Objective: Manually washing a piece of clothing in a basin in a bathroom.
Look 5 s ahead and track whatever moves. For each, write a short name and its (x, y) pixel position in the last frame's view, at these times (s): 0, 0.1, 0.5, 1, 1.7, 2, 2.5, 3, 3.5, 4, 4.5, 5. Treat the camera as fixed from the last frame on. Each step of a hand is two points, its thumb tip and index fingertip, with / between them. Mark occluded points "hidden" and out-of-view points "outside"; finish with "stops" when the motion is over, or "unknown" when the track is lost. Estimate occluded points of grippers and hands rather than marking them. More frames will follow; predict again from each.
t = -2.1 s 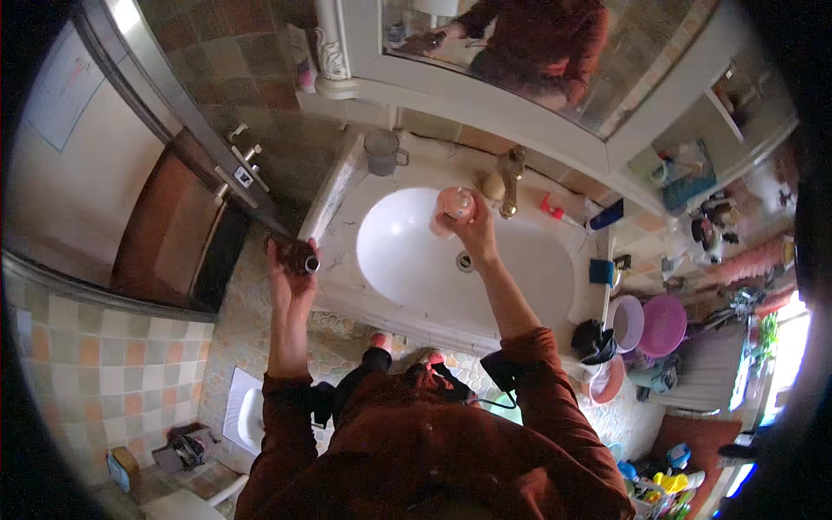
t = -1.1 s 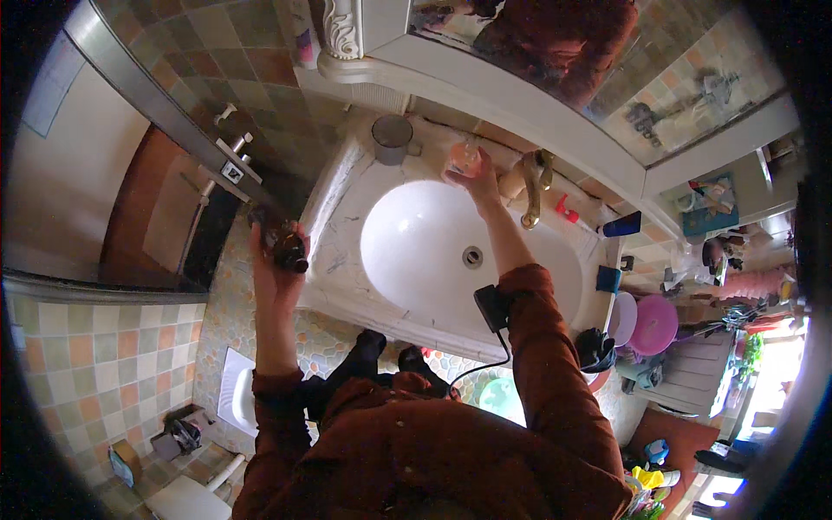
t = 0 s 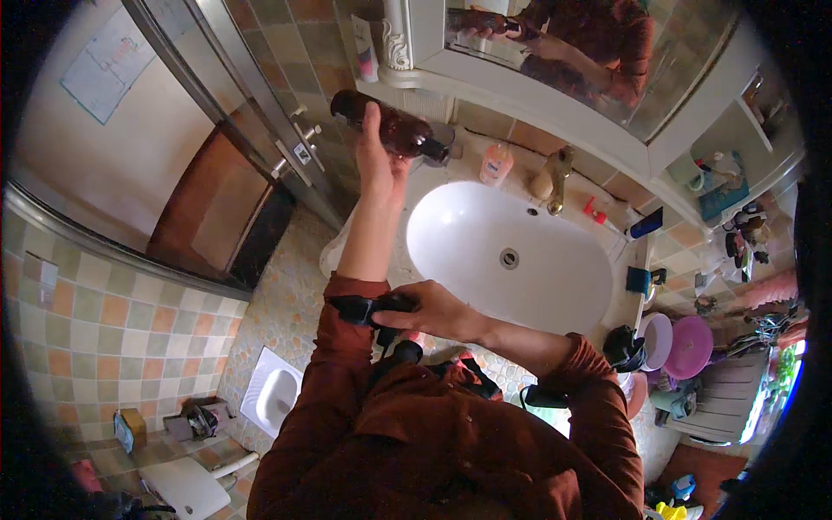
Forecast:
brown translucent bottle: (390, 127) (400, 123) (447, 113) (489, 124) (486, 109) (486, 115) (444, 122) (444, 232) (461, 262) (455, 258) (391, 170) (394, 183)
left hand: (370, 106)/(388, 107) (386, 103)/(395, 107) (462, 104)/(443, 99) (485, 96)/(492, 105) (480, 83)/(490, 96) (477, 87)/(489, 99) (420, 93)/(447, 99) (429, 210)/(452, 219) (445, 248)/(465, 267) (451, 288)/(450, 249) (407, 178)/(392, 167) (409, 197)/(393, 179)
right hand: (378, 319)/(383, 310) (380, 315)/(381, 320) (394, 310)/(379, 333) (401, 317)/(384, 332) (404, 305)/(387, 301) (406, 311)/(391, 293) (459, 298)/(449, 272) (491, 282)/(503, 243) (471, 291)/(468, 256) (458, 279)/(471, 242) (515, 291)/(529, 268) (560, 274)/(564, 265)

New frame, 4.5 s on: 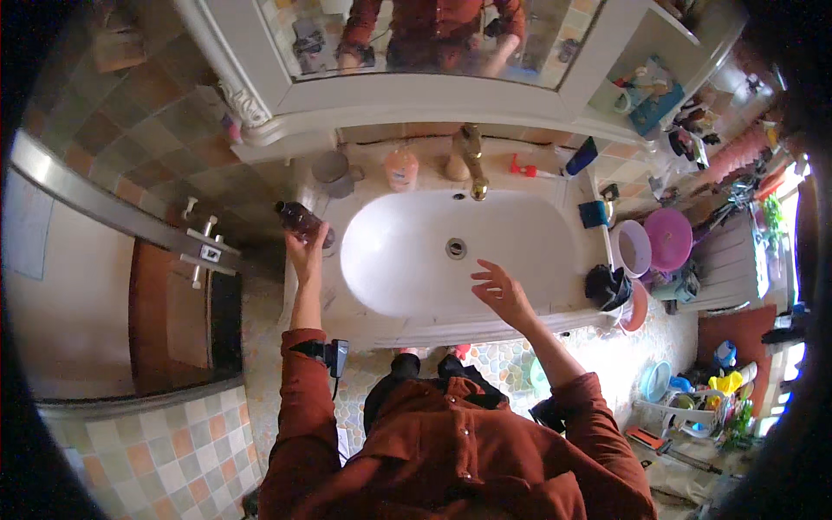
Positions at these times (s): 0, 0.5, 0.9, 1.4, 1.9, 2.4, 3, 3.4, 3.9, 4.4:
peach OMO detergent bottle: (402, 168) (402, 168) (402, 168) (402, 168) (399, 171) (431, 224) (445, 273) (471, 272) (482, 276) (474, 291)
red pump dispenser head: (523, 168) (523, 168) (523, 168) (521, 182) (558, 209) (611, 168) (516, 240) (503, 228) (522, 222) (595, 314)
left hand: (323, 224)/(305, 217) (335, 237)/(313, 226) (315, 280)/(286, 262) (406, 224)/(385, 193) (421, 177)/(387, 157) (450, 240)/(425, 200) (467, 287)/(437, 239) (499, 296)/(460, 224) (508, 304)/(472, 218) (494, 318)/(467, 243)
right hand: (475, 290)/(480, 261) (515, 246)/(515, 234) (536, 184)/(539, 167) (526, 192)/(528, 182) (545, 232)/(555, 214) (586, 192)/(600, 151) (493, 280)/(491, 237) (489, 276)/(482, 225) (511, 277)/(491, 217) (545, 365)/(565, 294)

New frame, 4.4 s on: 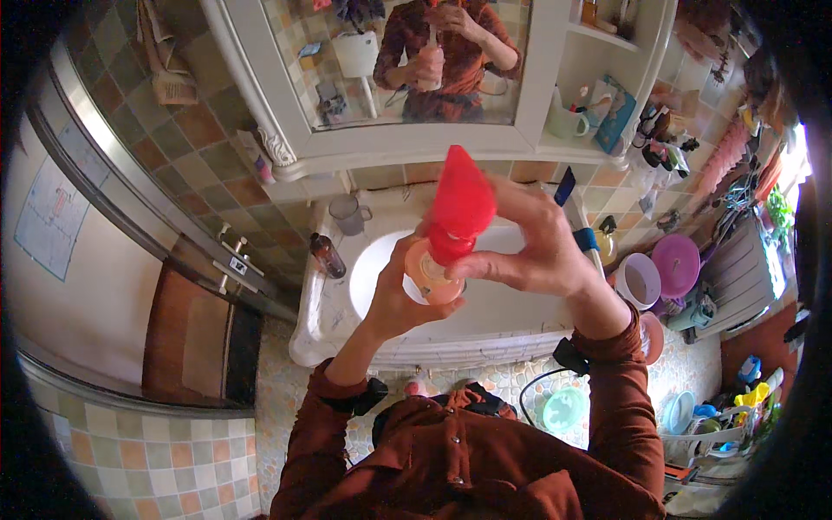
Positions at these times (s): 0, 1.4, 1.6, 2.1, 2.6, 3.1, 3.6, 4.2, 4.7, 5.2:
peach OMO detergent bottle: (433, 272) (427, 294) (425, 293) (406, 253) (438, 201) (739, 238) hidden hidden hidden hidden
red pump dispenser head: (458, 214) (508, 274) (494, 271) (408, 177) (439, 72) (746, 217) hidden hidden hidden hidden
left hand: (458, 303)/(429, 238) (460, 318)/(434, 255) (457, 318)/(430, 255) (434, 270)/(416, 214) (438, 216)/(466, 154) (773, 216)/(760, 216) unknown
right hand: (452, 278)/(450, 217) (486, 364)/(484, 272) (476, 341)/(463, 272) (400, 214)/(402, 183) (453, 85)/(422, 89) unknown

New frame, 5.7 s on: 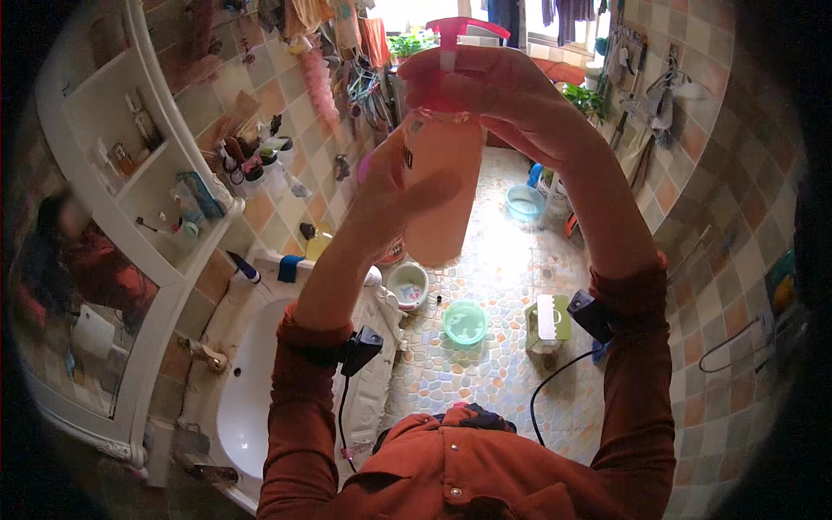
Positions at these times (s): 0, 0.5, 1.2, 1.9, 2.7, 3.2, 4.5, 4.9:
peach OMO detergent bottle: (441, 186) (414, 212) (392, 186) (388, 247) (408, 279) (414, 249) (468, 58) (463, 52)
red pump dispenser head: (449, 65) (421, 83) (388, 105) (391, 123) (449, 162) (446, 145) hidden hidden
left hand: (446, 172)/(452, 134) (395, 197)/(446, 162) (429, 189)/(381, 129) (354, 269)/(436, 180) (394, 278)/(444, 203) (442, 269)/(430, 173) (399, 178)/(366, 111) (404, 183)/(371, 111)
right hand: (453, 84)/(403, 69) (423, 87)/(378, 91) (381, 132)/(364, 113) (406, 147)/(365, 120) (399, 210)/(416, 197) (402, 167)/(408, 179) (437, 125)/(447, 70) (453, 119)/(470, 48)

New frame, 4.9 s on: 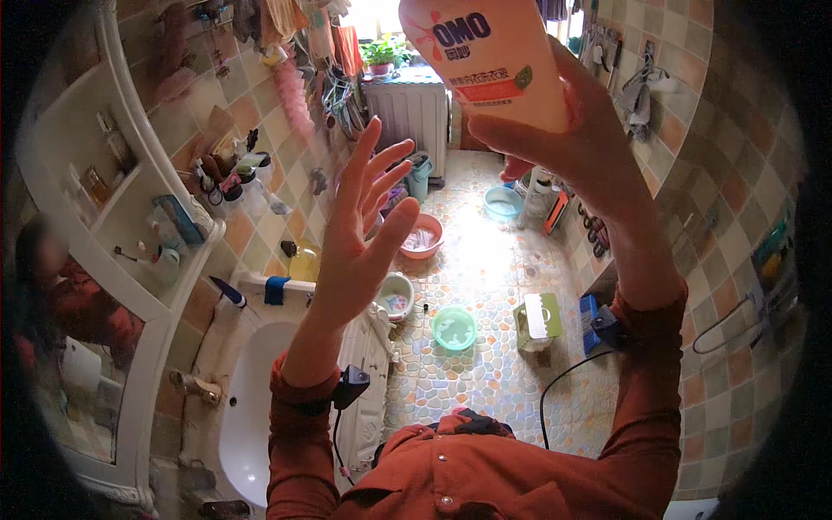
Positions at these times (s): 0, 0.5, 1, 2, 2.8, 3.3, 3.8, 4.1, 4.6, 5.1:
peach OMO detergent bottle: (487, 62) (483, 64) (486, 68) (483, 86) (432, 201) (350, 276) (297, 389) (311, 397) (293, 405) (268, 414)
red pump dispenser head: hidden (387, 6) outside outside (412, 103) (299, 230) (204, 319) (228, 328) (222, 361) (218, 394)
right hand: (481, 136)/(490, 58) (487, 138)/(497, 47) (496, 144)/(496, 57) (450, 165)/(412, 113) (425, 270)/(410, 201) (380, 318)/(372, 240) (401, 339)/(373, 324) (409, 351)/(383, 344) (412, 368)/(389, 364) (317, 433)/(277, 392)

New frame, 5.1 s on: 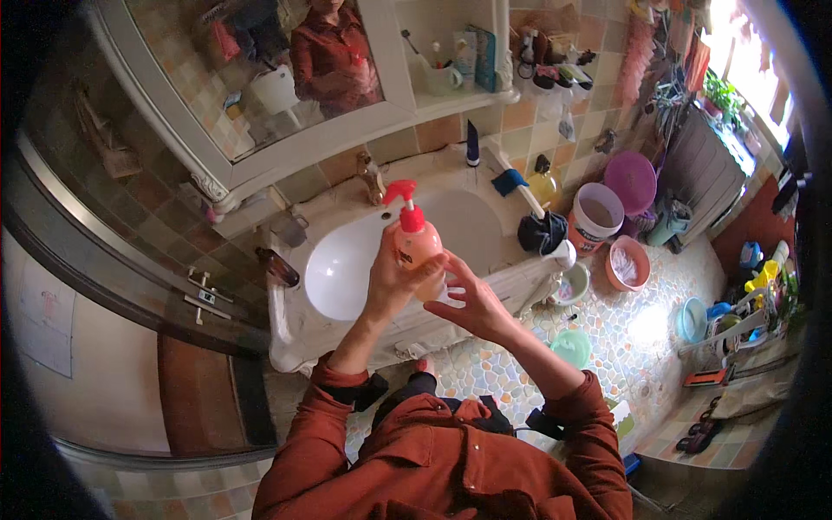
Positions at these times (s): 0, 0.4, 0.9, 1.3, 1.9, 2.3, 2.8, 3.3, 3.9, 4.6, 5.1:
brown translucent bottle: (278, 266) (278, 266) (278, 266) (294, 262) (336, 259) (342, 269) (374, 255) (393, 237) stops
peach OMO detergent bottle: (420, 257) (398, 241) (408, 261) (412, 262) (469, 196) (479, 175) (473, 169) stops
red pump dispenser head: (407, 204) (396, 207) (405, 230) (407, 231) (472, 173) (481, 155) (477, 149) stops
left hand: (441, 259)/(412, 221) (403, 257)/(387, 227) (287, 274)/(250, 269) (310, 263)/(294, 254) (351, 267)/(336, 244) (357, 276)/(335, 255) (385, 251)/(368, 241) (404, 239)/(388, 228) stops
right hand: (430, 308)/(441, 250) (398, 272)/(409, 236) (412, 288)/(421, 261) (417, 286)/(429, 261) (460, 208)/(478, 191) (467, 183)/(483, 170) (445, 210)/(451, 201) (360, 162)/(357, 180) (361, 157)/(363, 172) stops

